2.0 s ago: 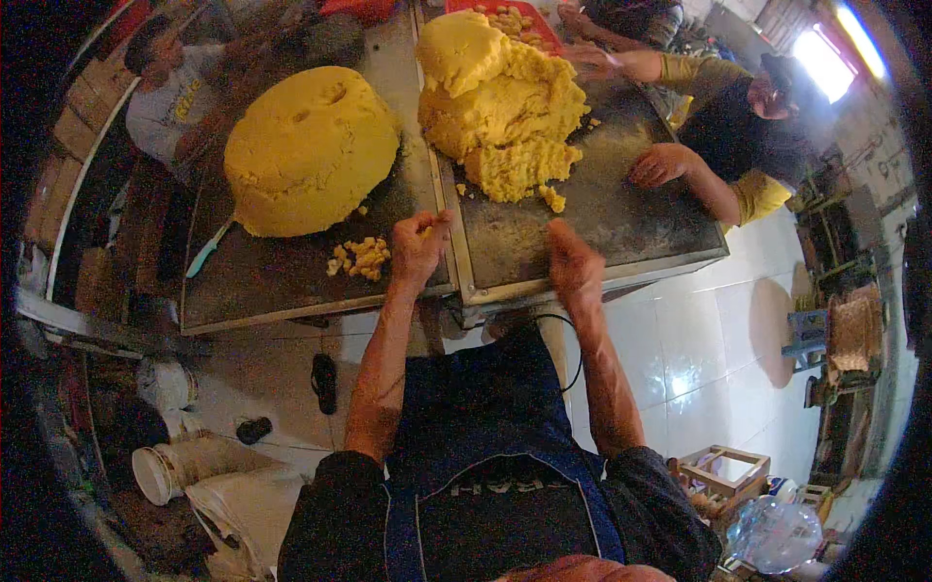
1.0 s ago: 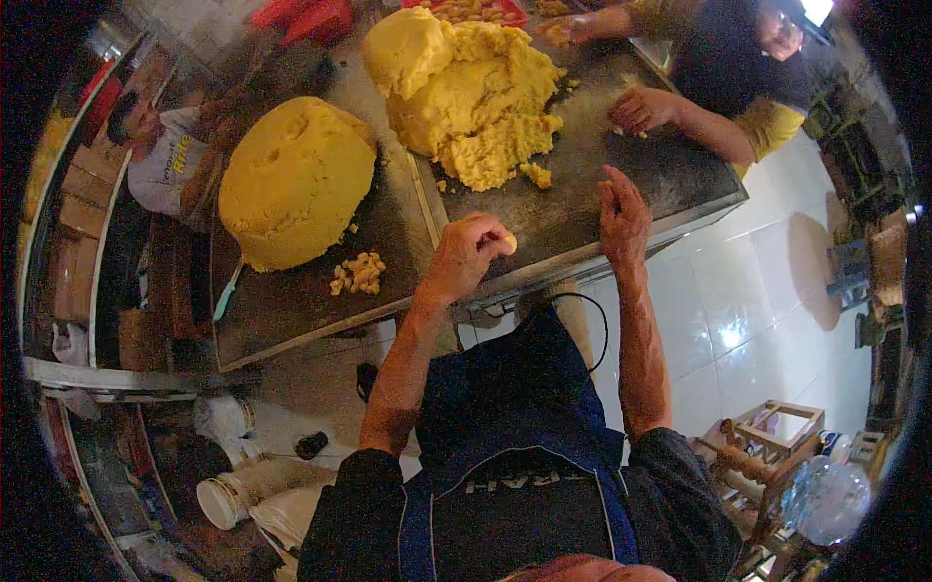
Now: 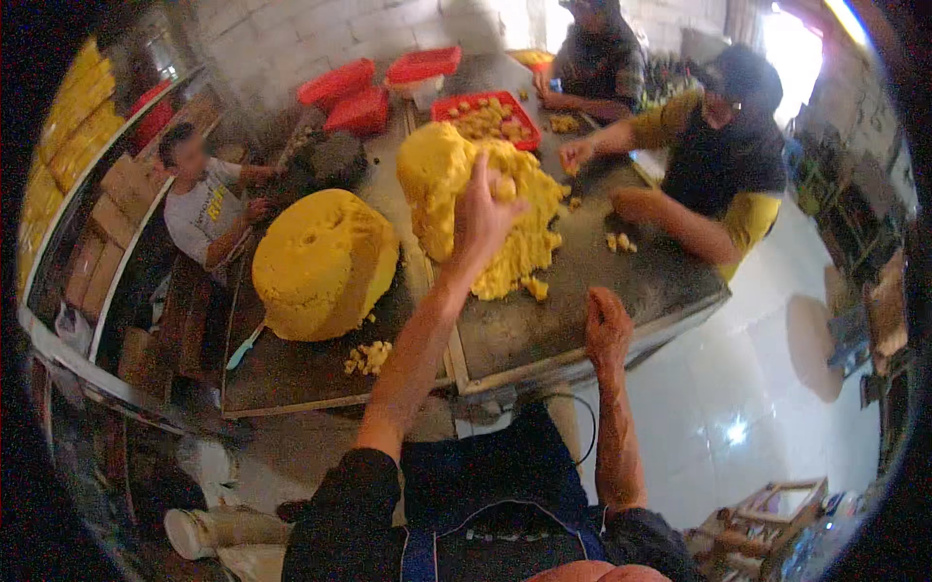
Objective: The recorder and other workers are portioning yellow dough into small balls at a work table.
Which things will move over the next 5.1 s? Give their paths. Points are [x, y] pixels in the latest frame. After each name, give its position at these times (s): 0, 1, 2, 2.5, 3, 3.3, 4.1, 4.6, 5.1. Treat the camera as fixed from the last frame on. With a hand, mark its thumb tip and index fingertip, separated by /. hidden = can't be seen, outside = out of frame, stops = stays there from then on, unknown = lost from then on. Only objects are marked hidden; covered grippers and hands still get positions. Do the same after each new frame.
small yellow dough portion: hidden hidden hidden hidden [594, 308] [594, 308] [592, 306] [591, 304] [509, 334]
pale filling chunks: hidden hidden [418, 334] [403, 340] [419, 341] [391, 358] hidden hidden hidden
left hand: [524, 203]/[491, 162] [387, 351]/[383, 348] [424, 335]/[415, 314] [396, 334]/[391, 322] [412, 337]/[413, 330] [376, 344]/[374, 337] [501, 298]/[502, 276] [499, 312]/[495, 294] [465, 322]/[463, 315]
right hand: [592, 302]/[595, 291] [599, 299]/[598, 287] [588, 304]/[587, 294] [587, 309]/[585, 294] [444, 358]/[432, 336] [421, 359]/[407, 343] [603, 302]/[605, 287] [585, 308]/[595, 293] [518, 339]/[526, 321]

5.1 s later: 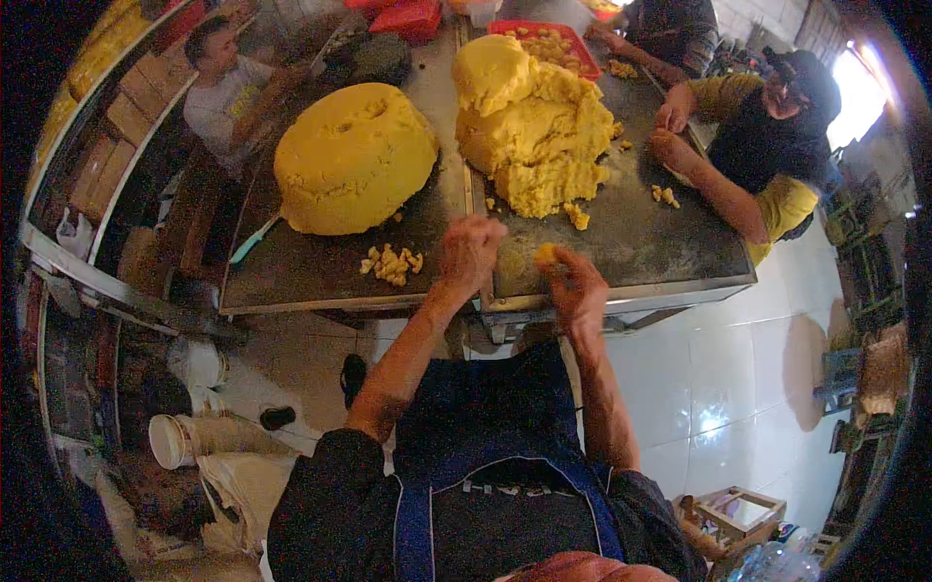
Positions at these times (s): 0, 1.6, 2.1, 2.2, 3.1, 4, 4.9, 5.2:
small yellow dough portion: [546, 256] hidden [520, 249] [521, 249] [531, 251] [479, 244] hidden hidden
left hand: [495, 238]/[494, 230] [514, 235]/[525, 237] [531, 257]/[520, 219] [523, 258]/[521, 232] [553, 252]/[538, 251] [503, 232]/[500, 236] [483, 230]/[478, 255] [486, 231]/[481, 252]
right hand: [550, 265]/[561, 249] [508, 262]/[521, 220] [524, 255]/[540, 218] [517, 264]/[529, 224] [552, 279]/[550, 224] [563, 238]/[562, 225] [554, 251]/[556, 228] [572, 252]/[575, 225]

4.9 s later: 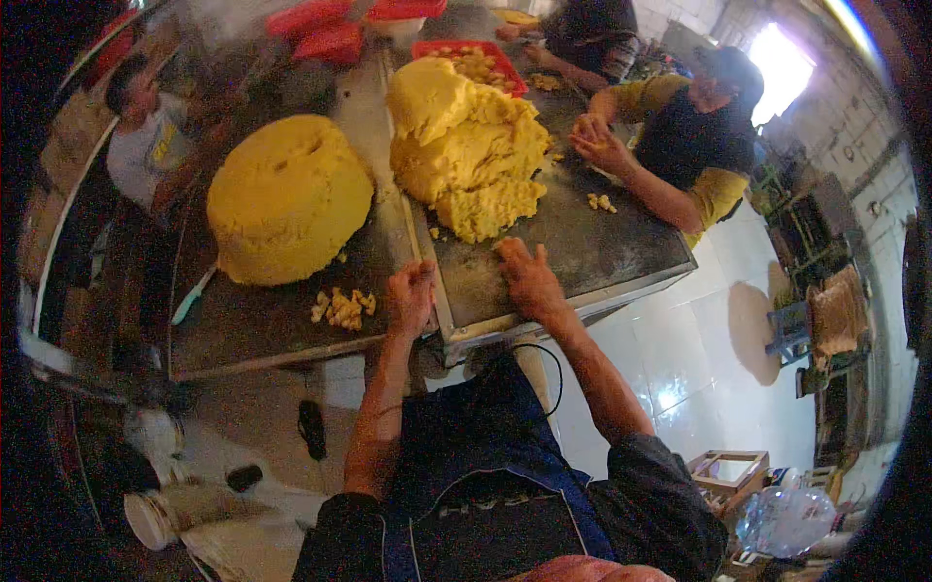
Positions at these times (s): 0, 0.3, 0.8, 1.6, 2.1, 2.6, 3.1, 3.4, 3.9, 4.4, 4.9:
small yellow dough lump: [504, 246] [523, 248] [511, 272] hidden hidden [577, 251] [589, 247] [580, 246] [572, 249] hidden hidden
left hand: [431, 260]/[428, 286] [435, 262]/[430, 283] [432, 261]/[433, 281] [439, 262]/[441, 268] [468, 275]/[461, 283] [491, 294]/[488, 285] [494, 245]/[480, 225] [495, 299]/[489, 276] [413, 205]/[397, 188] [366, 296]/[359, 290] [371, 271]/[363, 261]
right hand: [499, 271]/[498, 248] [519, 269]/[519, 243] [521, 275]/[522, 266] [564, 226]/[566, 222] [582, 249]/[580, 241] [580, 250]/[580, 235] [585, 248]/[596, 231] [581, 249]/[589, 231] [573, 250]/[579, 239] [568, 256]/[565, 249] [576, 249]/[578, 240]

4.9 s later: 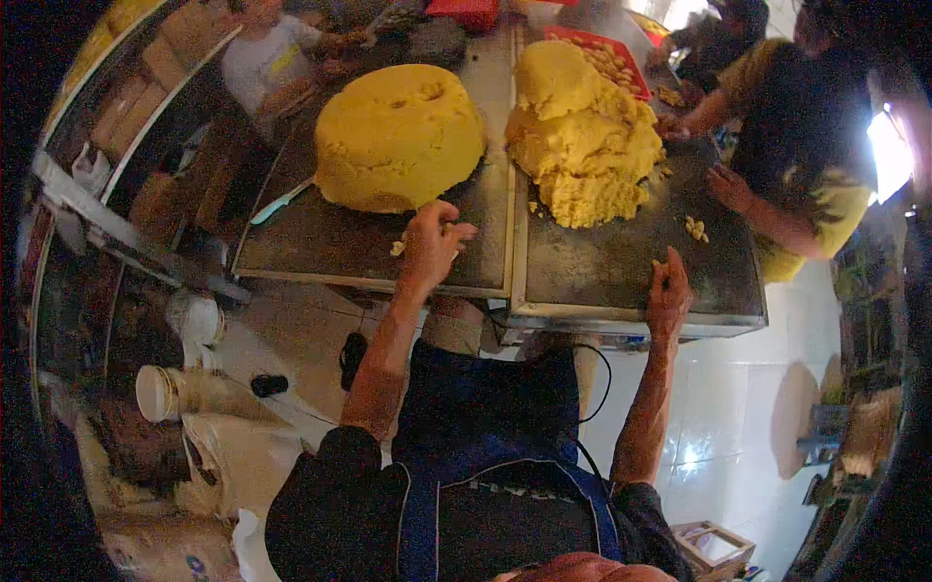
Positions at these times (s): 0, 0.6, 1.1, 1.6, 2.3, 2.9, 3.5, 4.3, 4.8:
small yellow dough lump: hidden [668, 268] [677, 266] [569, 273] [543, 266] [553, 267] [563, 268] [562, 264] [521, 256]
pale filling chunks: [459, 247] [555, 272] hidden hidden hidden hidden hidden hidden hidden
left hand: [461, 225]/[456, 214] [583, 221]/[573, 213] [593, 254]/[598, 238] [539, 257]/[537, 251] [554, 266]/[558, 266] [569, 275]/[560, 267] [583, 271]/[565, 263] [583, 270]/[565, 268] [551, 255]/[530, 252]
right hand: [661, 266]/[666, 257] [670, 270]/[679, 262] [673, 271]/[683, 261] [570, 290]/[578, 274] [553, 285]/[565, 258] [576, 281]/[581, 240] [581, 273]/[606, 239] [583, 284]/[584, 246] [588, 213]/[593, 201]

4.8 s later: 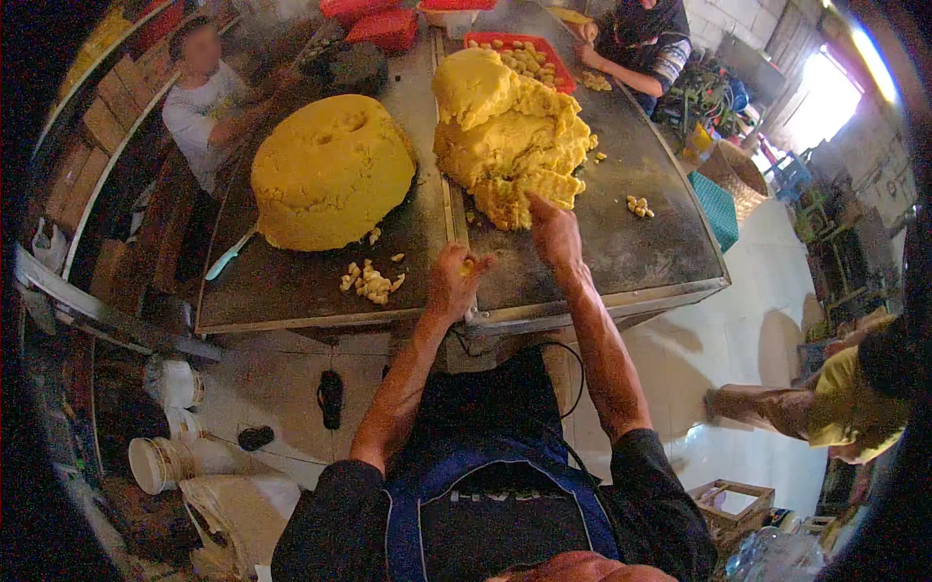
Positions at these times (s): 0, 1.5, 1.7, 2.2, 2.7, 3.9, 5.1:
small yellow dough lump: [467, 268] hidden hidden hidden hidden [529, 283] hidden
left hand: [496, 261]/[476, 262] [531, 257]/[506, 264] [547, 229]/[516, 242] [473, 241]/[478, 257] [462, 243]/[467, 264] [536, 232]/[525, 202] [398, 235]/[390, 225]
right hand: [527, 213]/[530, 200] [559, 272]/[554, 258] [592, 235]/[586, 232] [611, 269]/[606, 261] [510, 282]/[501, 265] [612, 248]/[611, 240] [615, 251]/[619, 236]

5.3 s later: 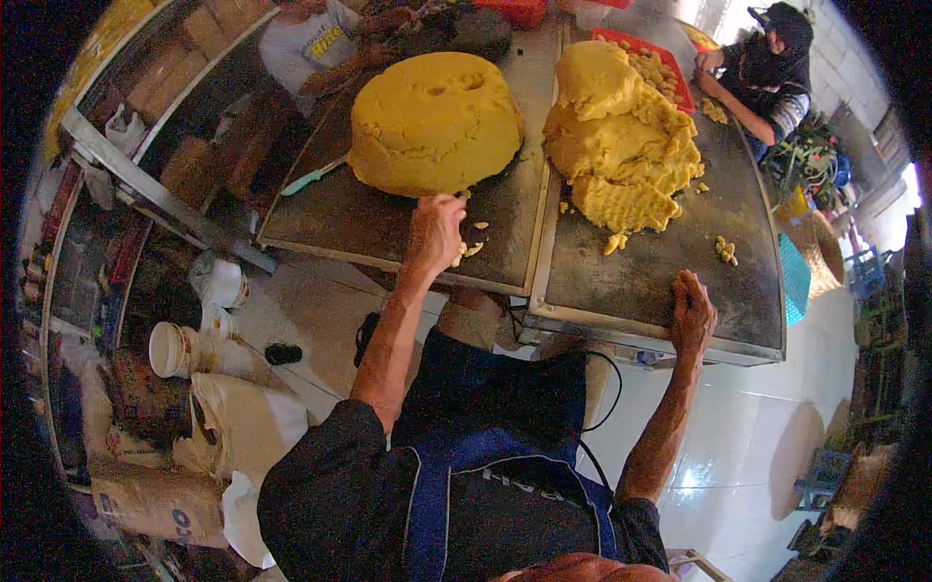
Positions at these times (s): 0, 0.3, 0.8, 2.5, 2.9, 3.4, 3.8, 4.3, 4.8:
small yellow dough piece: [679, 284] hidden hidden [557, 283] [568, 269] [565, 257] hidden hidden hidden
left hand: [461, 212]/[460, 201] [486, 224]/[485, 222] [599, 253]/[593, 237] [572, 282]/[577, 270] [583, 279]/[576, 271] [589, 271]/[572, 256] [596, 270]/[579, 259] [600, 268]/[589, 259] [568, 235]/[556, 256]
right hand: [683, 286]/[688, 271] [692, 287]/[697, 276] [692, 287]/[700, 278] [571, 294]/[580, 268] [589, 292]/[597, 251] [618, 244]/[637, 223] [596, 281]/[598, 230] [595, 267]/[608, 225] [586, 221]/[586, 207]

